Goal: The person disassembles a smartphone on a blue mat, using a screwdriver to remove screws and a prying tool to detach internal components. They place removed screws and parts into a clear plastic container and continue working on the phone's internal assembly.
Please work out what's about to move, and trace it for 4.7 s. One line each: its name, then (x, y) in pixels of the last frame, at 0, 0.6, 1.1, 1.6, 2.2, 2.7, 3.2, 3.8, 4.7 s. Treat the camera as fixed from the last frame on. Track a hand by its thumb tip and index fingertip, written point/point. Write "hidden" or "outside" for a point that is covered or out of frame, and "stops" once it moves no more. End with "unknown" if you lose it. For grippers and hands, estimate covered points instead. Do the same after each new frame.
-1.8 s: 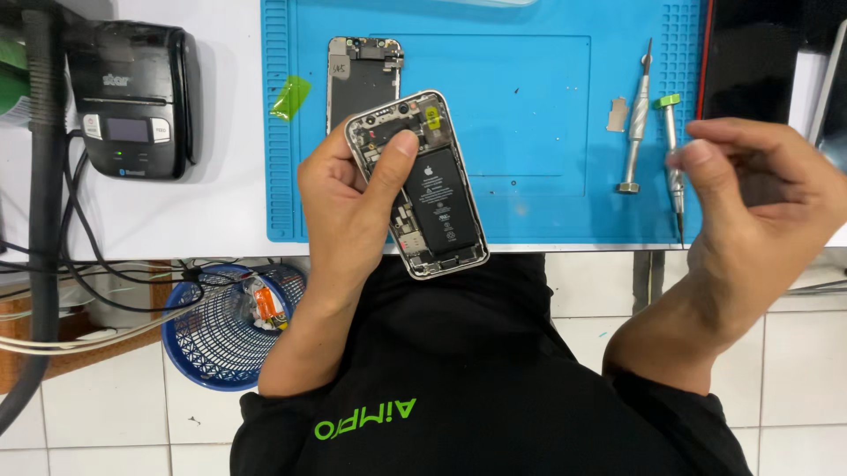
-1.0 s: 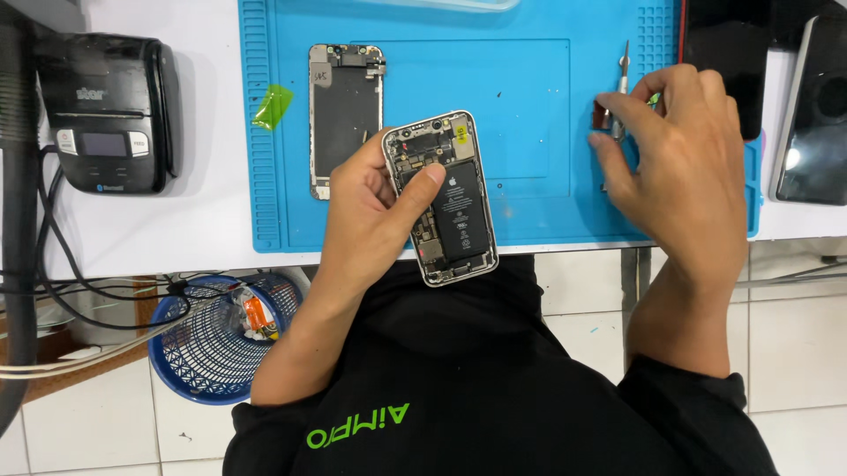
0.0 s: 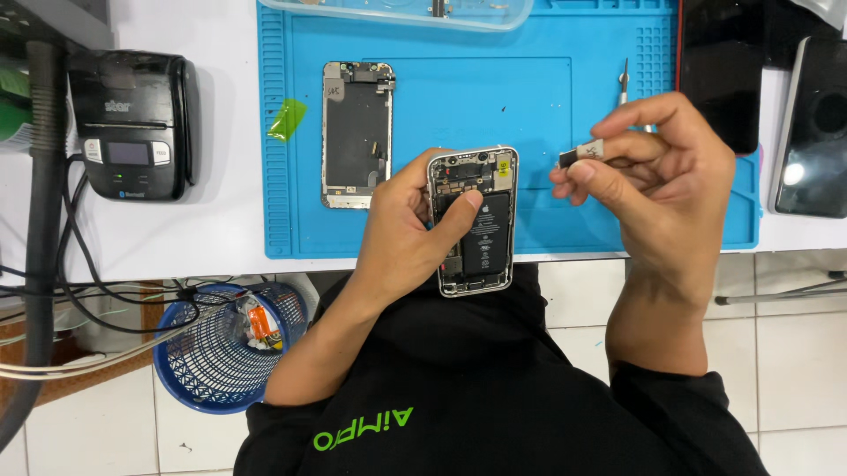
opened smartphone body with battery: (472, 221) (469, 222) (468, 223) (467, 222) (467, 222) (461, 221) (461, 219) (471, 202) (469, 201)
small metal cover plate: (582, 153) (576, 144) (565, 147) (509, 164) (514, 170) (494, 185) (496, 201) (495, 177) (499, 170)
left hand: (479, 191)/(478, 178) (474, 191)/(475, 176) (473, 192)/(473, 179) (471, 193)/(473, 177) (468, 193)/(468, 158) (480, 204)/(482, 196) (482, 207)/(481, 211) (486, 182)/(487, 191) (492, 173)/(490, 190)
right hand: (572, 162)/(604, 133) (575, 153)/(593, 148) (567, 159)/(568, 160) (505, 181)/(520, 149) (509, 185)/(521, 148) (493, 194)/(519, 160) (503, 206)/(503, 154) (497, 212)/(526, 139) (493, 214)/(525, 147)

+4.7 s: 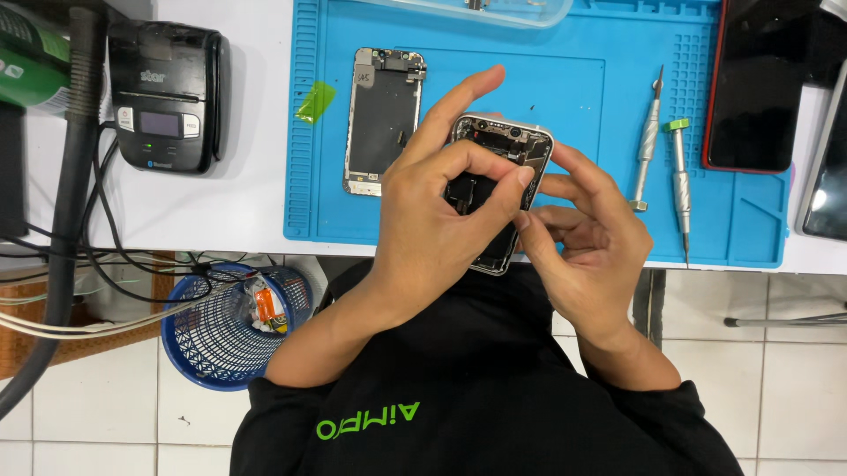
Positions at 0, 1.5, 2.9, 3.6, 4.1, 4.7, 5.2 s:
opened smartphone body with battery: (495, 196) (493, 199) (507, 225) (512, 228) (513, 231) (499, 227) (483, 226)
small metal cover plate: (532, 165) (529, 168) (544, 191) (548, 201) (549, 204) (538, 190) (517, 190)
left hand: (523, 168)/(519, 185) (521, 173)/(511, 190) (537, 197)/(512, 168) (543, 220)/(529, 178) (546, 229)/(535, 190) (535, 198)/(516, 190) (517, 197)/(499, 189)
right hand: (516, 211)/(555, 146) (517, 217)/(556, 153) (575, 188)/(559, 171) (563, 184)/(561, 181) (566, 187)/(563, 184) (550, 182)/(546, 177) (782, 149)/(771, 170)

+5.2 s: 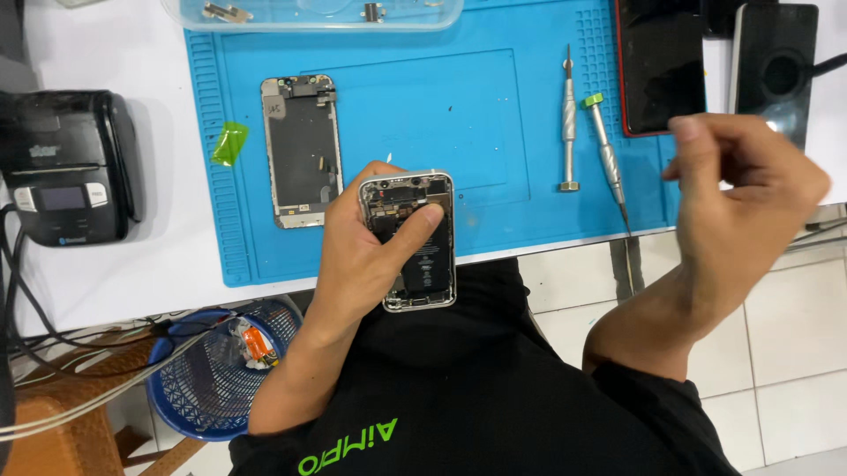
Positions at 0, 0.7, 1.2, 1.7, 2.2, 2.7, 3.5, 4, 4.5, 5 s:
small metal cover plate: (437, 198) (439, 199) (439, 201) (439, 201) (436, 198) (434, 197) (437, 217) (448, 227) stops
silver screwdriver: (569, 119) (569, 119) (569, 119) (614, 135) (587, 114) (587, 107) (590, 137) (580, 137) stops
green-capped screwdriver: (609, 160) (659, 122) (577, 102) stops
left hand: (436, 206)/(420, 200) (440, 205)/(421, 200) (438, 206)/(421, 207) (439, 208)/(418, 206) (435, 204)/(414, 203) (434, 203)/(419, 195) (436, 222)/(414, 218) (448, 232)/(425, 225) stops
right hand: (681, 111)/(677, 133) (654, 104)/(658, 120) (586, 111)/(606, 138) (618, 129)/(629, 145) (583, 95)/(587, 100) (591, 92)/(585, 91) (619, 122)/(596, 116) (616, 122)/(590, 116) (615, 126)/(588, 120) (612, 128)/(589, 120)

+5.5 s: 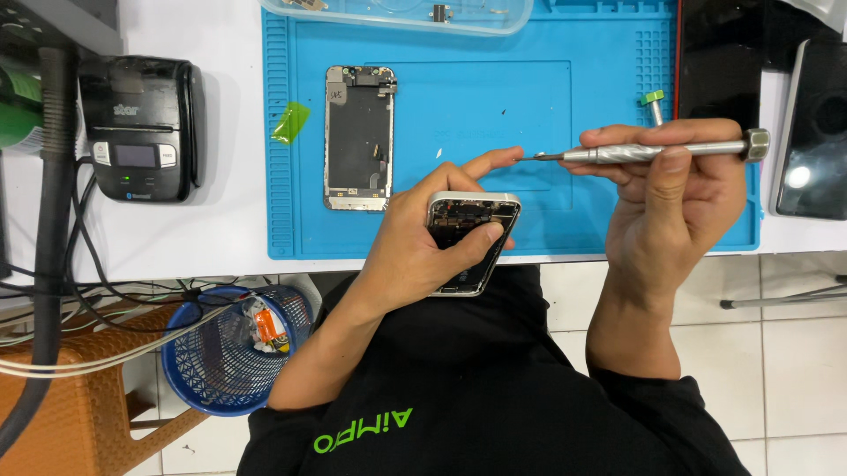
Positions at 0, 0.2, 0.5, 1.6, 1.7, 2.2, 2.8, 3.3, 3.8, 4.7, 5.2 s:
opened smartphone body with battery: (468, 245) (468, 244) (460, 232) (458, 231) (459, 231) (456, 234) (456, 234) (455, 234) (455, 234) (446, 232) (449, 235)
small metal cover plate: (504, 221) (503, 221) (489, 195) (486, 189) (487, 187) (483, 189) (482, 187) stops
silver screwdriver: (638, 153) (639, 155) (645, 237) (569, 230) (555, 214) (556, 213) (558, 208) (551, 205) (554, 204) (662, 105) (651, 113)
left hand: (506, 227)/(481, 218) (504, 227)/(482, 218) (489, 200)/(468, 199) (485, 190)/(465, 191) (485, 190)/(466, 191) (483, 193)/(464, 198) (484, 190)/(464, 194) (483, 193)/(463, 195) (484, 192)/(461, 194) (474, 190)/(461, 175) (475, 195)/(468, 178)
right hand: (677, 144)/(650, 134) (676, 146)/(654, 135) (681, 273)/(678, 231) (558, 238)/(600, 224) (551, 235)/(577, 221) (557, 247)/(548, 191) (554, 234)/(614, 231) (537, 241)/(533, 170) (543, 225)/(615, 225) (668, 93)/(678, 87) (659, 98)/(662, 95)

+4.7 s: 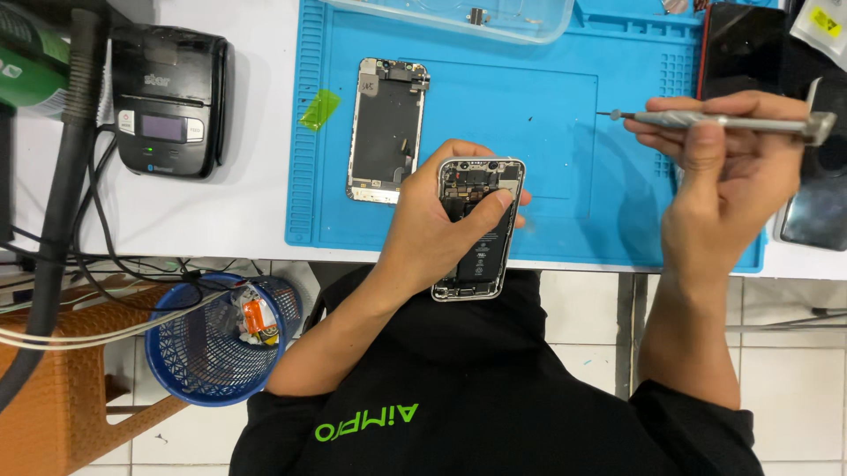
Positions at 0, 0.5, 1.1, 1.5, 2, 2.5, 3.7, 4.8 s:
opened smartphone body with battery: (476, 229) (479, 232) (497, 249) (495, 246) (492, 243) (493, 243) (479, 227) (496, 223)
small metal cover plate: (507, 186) (511, 190) (533, 229) (530, 223) (526, 218) (527, 218) (509, 190) (526, 192)
silver screwdriver: (701, 122) (687, 129) (663, 158) (670, 163) (662, 166) (662, 166) (585, 251) (600, 279)
left hand: (509, 190)/(496, 174) (511, 194)/(503, 178) (528, 239)/(530, 217) (528, 232)/(526, 210) (525, 226)/(523, 203) (525, 227)/(523, 205) (503, 207)/(506, 148) (522, 210)/(522, 142)
right hand: (710, 111)/(718, 106) (698, 115)/(699, 113) (682, 147)/(675, 143) (691, 154)/(685, 147) (675, 163)/(674, 156) (673, 161)/(672, 155) (592, 266)/(594, 253) (564, 311)/(648, 298)

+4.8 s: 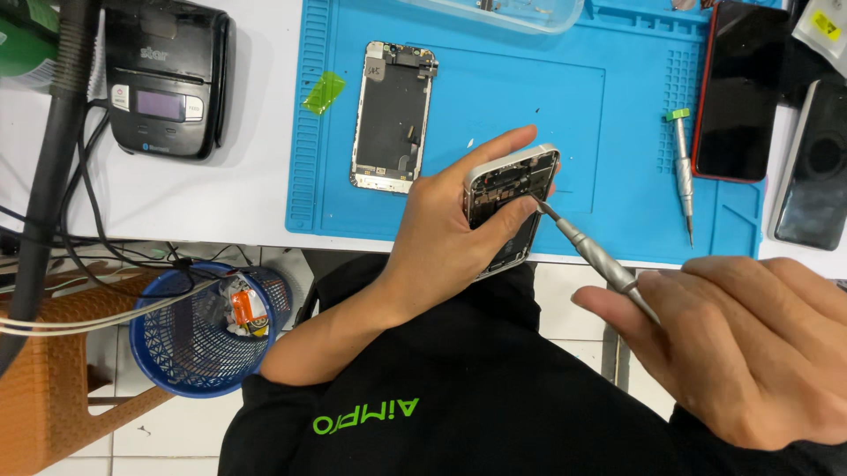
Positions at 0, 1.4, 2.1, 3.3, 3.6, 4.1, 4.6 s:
opened smartphone body with battery: (508, 213) (509, 204) (513, 198) (571, 176) (575, 174) (569, 172) (579, 197)
small metal cover plate: (540, 181) (538, 164) (538, 156) (612, 119) (617, 119) (618, 123) (647, 168)
silver screwdriver: (611, 270) (609, 250) (700, 195) (667, 199) (671, 200) (687, 195) (701, 191)
left hand: (536, 199)/(537, 131) (535, 186)/(508, 90) (538, 179)/(529, 158) (546, 236)/(547, 210) (547, 232)/(549, 208) (531, 209)/(529, 216) (528, 196)/(551, 222)
right hand: (575, 302)/(660, 290) (599, 269)/(638, 256) (677, 198)/(659, 211) (610, 191)/(607, 209) (615, 192)/(608, 205) (643, 182)/(617, 162) (646, 189)/(641, 149)

